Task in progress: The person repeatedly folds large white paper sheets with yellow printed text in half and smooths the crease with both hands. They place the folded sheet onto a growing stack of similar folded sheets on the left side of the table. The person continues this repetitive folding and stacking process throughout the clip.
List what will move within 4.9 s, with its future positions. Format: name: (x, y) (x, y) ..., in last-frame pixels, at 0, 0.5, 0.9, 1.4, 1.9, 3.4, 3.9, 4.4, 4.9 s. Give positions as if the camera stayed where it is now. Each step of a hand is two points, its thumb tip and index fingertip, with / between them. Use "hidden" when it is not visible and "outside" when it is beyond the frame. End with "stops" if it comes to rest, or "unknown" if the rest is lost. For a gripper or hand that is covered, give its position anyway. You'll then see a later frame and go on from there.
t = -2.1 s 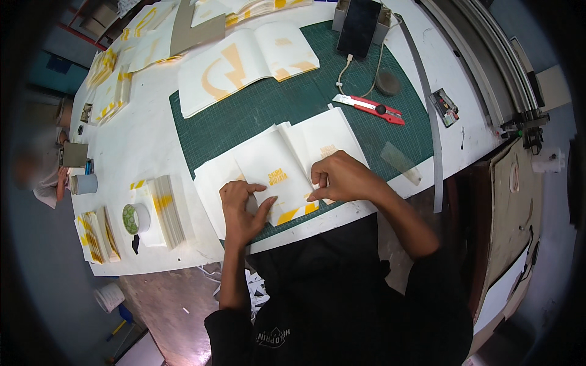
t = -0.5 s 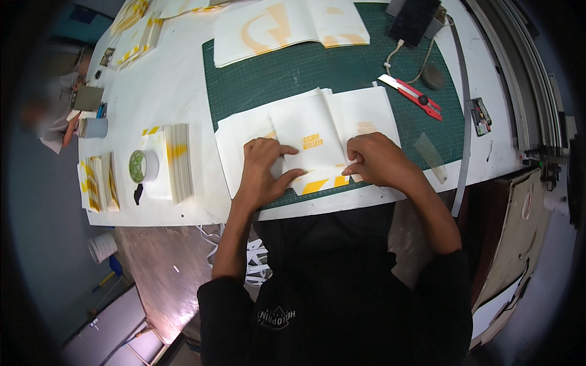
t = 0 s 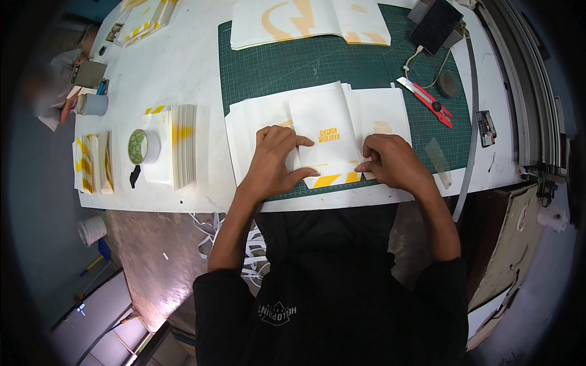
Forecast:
clear plastic creasing strip: (439, 163) (439, 163) (439, 163) (439, 163) (439, 163) (439, 163) (438, 158) (364, 166) (346, 73)
left hand: (314, 175)/(308, 145) (312, 176)/(306, 142) (310, 178)/(304, 138) (309, 174)/(302, 131) (310, 178)/(301, 134) (312, 181)/(301, 120) (313, 177)/(308, 124) stops
right hand: (360, 171)/(372, 160) (359, 168)/(371, 157) (342, 115)/(361, 98) (347, 107)/(363, 89) (360, 158)/(363, 148) (340, 92)/(355, 87) (426, 154)/(441, 148) (366, 170)/(366, 153) (345, 81)/(343, 68)

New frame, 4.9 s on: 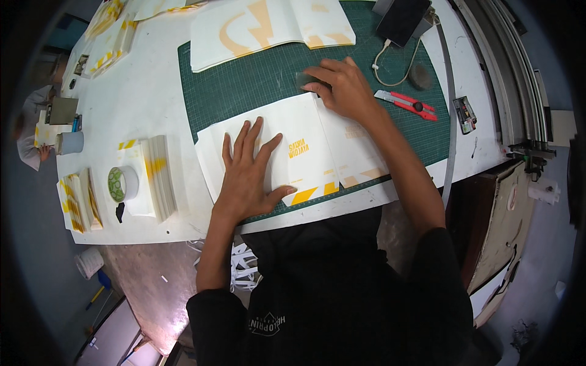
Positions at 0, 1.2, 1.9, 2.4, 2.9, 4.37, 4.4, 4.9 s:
white paper sheet with yellow print: (282, 150) (279, 153) (289, 155) (295, 151) (309, 144) (277, 21) stops
white paper sheet with yellow print: (353, 146) (353, 146) (353, 146) hidden hidden (303, 145) stops
clear plastic creasing strip: (311, 81) (416, 158) stops
left hand: (291, 190)/(278, 138) (288, 181)/(261, 124) (281, 179)/(255, 121) (297, 187)/(268, 128) (302, 192)/(285, 141) (279, 151)/(272, 144) stops
right hand: (312, 89)/(308, 76) (323, 197)/(320, 183) (343, 188)/(344, 180) (367, 175)/(363, 168) (384, 161)/(374, 139) (347, 110)/(345, 90) (348, 110)/(345, 91) (349, 111)/(348, 96)

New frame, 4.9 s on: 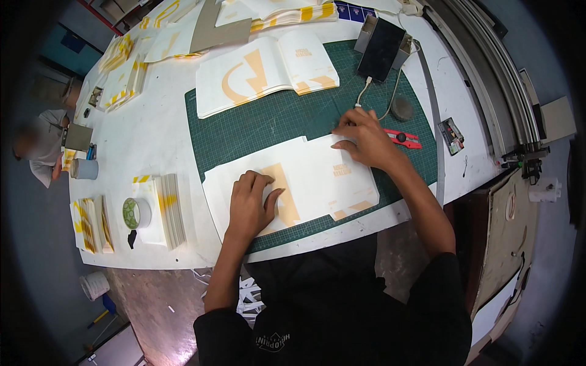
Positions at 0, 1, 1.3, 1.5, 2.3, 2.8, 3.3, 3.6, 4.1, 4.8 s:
white paper sheet with yellow print: (295, 183) (295, 183) (293, 183) (295, 183) (278, 189) stops
left hand: (278, 191)/(271, 181) (278, 191)/(270, 181) (277, 191)/(271, 181) (279, 193)/(271, 182) (252, 199)/(249, 177) (272, 207)/(271, 201) (274, 210)/(270, 206) (275, 210)/(272, 207) (275, 209)/(272, 205) (284, 223)/(273, 203)
right hand: (338, 149)/(336, 135) (343, 143)/(337, 134) (338, 153)/(343, 136) (355, 172)/(362, 161) (317, 206)/(311, 197) (322, 207)/(325, 200) (321, 212)/(327, 201) (323, 214)/(328, 201) (325, 215)/(328, 202) (328, 214)/(333, 198)

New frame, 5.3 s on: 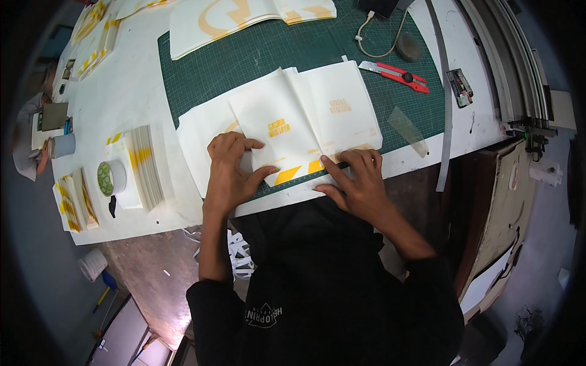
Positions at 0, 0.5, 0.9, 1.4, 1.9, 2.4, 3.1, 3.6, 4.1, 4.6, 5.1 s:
clear plastic creasing strip: (408, 131) (408, 131) (408, 131) (408, 131) (408, 131) (408, 131) (408, 131) (408, 131) (403, 129) (317, 137) (284, 60)
left hand: (271, 171)/(258, 146) (270, 171)/(257, 147) (269, 170)/(255, 149) (269, 168)/(257, 147) (269, 166)/(259, 148) (271, 168)/(260, 146) (270, 171)/(257, 138) (269, 172)/(267, 134) stops
right hand: (320, 189)/(326, 160) (309, 199)/(317, 170) (307, 197)/(318, 167) (315, 185)/(324, 159) (319, 183)/(326, 159) (325, 163)/(327, 155) (305, 114)/(318, 103) (327, 66)/(337, 62) (393, 133)/(408, 124) (324, 148)/(313, 127) (296, 72)/(284, 62)

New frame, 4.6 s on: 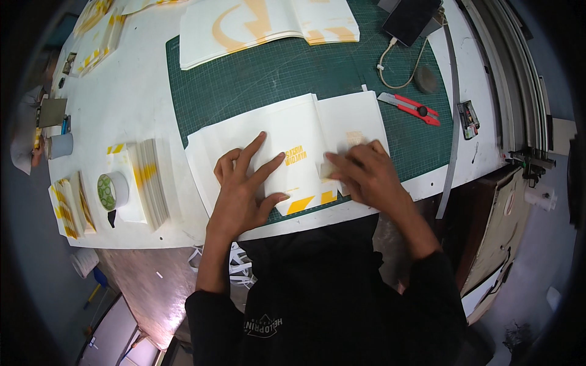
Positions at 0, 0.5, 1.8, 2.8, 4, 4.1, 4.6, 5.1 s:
white paper sheet with yellow print: (278, 156) (276, 154) (286, 155) (273, 6) (270, 13) stops
white paper sheet with yellow print: (353, 121) (353, 121) (353, 121) (353, 121) (295, 148) stops
clear plastic creasing strip: (333, 171) (308, 89) (414, 167) stops
left hand: (281, 200)/(281, 161) (280, 197)/(280, 160) (278, 195)/(254, 140) (218, 48)/(208, 17) (280, 165)/(274, 151) stops
right hand: (335, 175)/(327, 156) (314, 97)/(303, 86) (334, 186)/(339, 176) (323, 24)/(324, 24) (352, 116)/(349, 94) (352, 115)/(349, 94) (353, 111)/(353, 97) (350, 110)/(355, 91)

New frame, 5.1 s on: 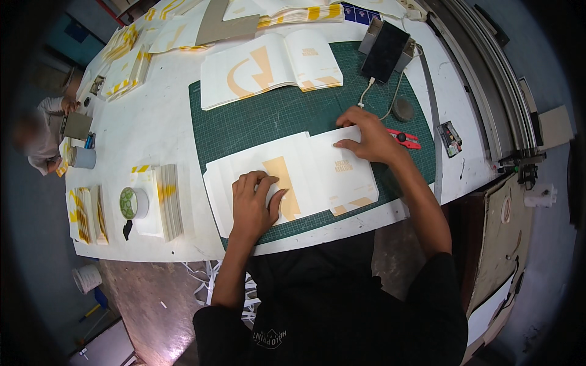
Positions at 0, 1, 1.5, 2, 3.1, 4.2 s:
white paper sheet with yellow print: (295, 178) (284, 182) (284, 181) stops
left hand: (281, 191)/(276, 179) (278, 216)/(271, 174) (277, 209)/(284, 192) (277, 214)/(281, 205) (279, 215)/(283, 205) (284, 220)/(279, 196)
right hand: (339, 144)/(342, 128) (320, 199)/(317, 191) (323, 198)/(324, 190) (321, 205)/(326, 198) (329, 211)/(332, 199) (329, 209)/(333, 196)

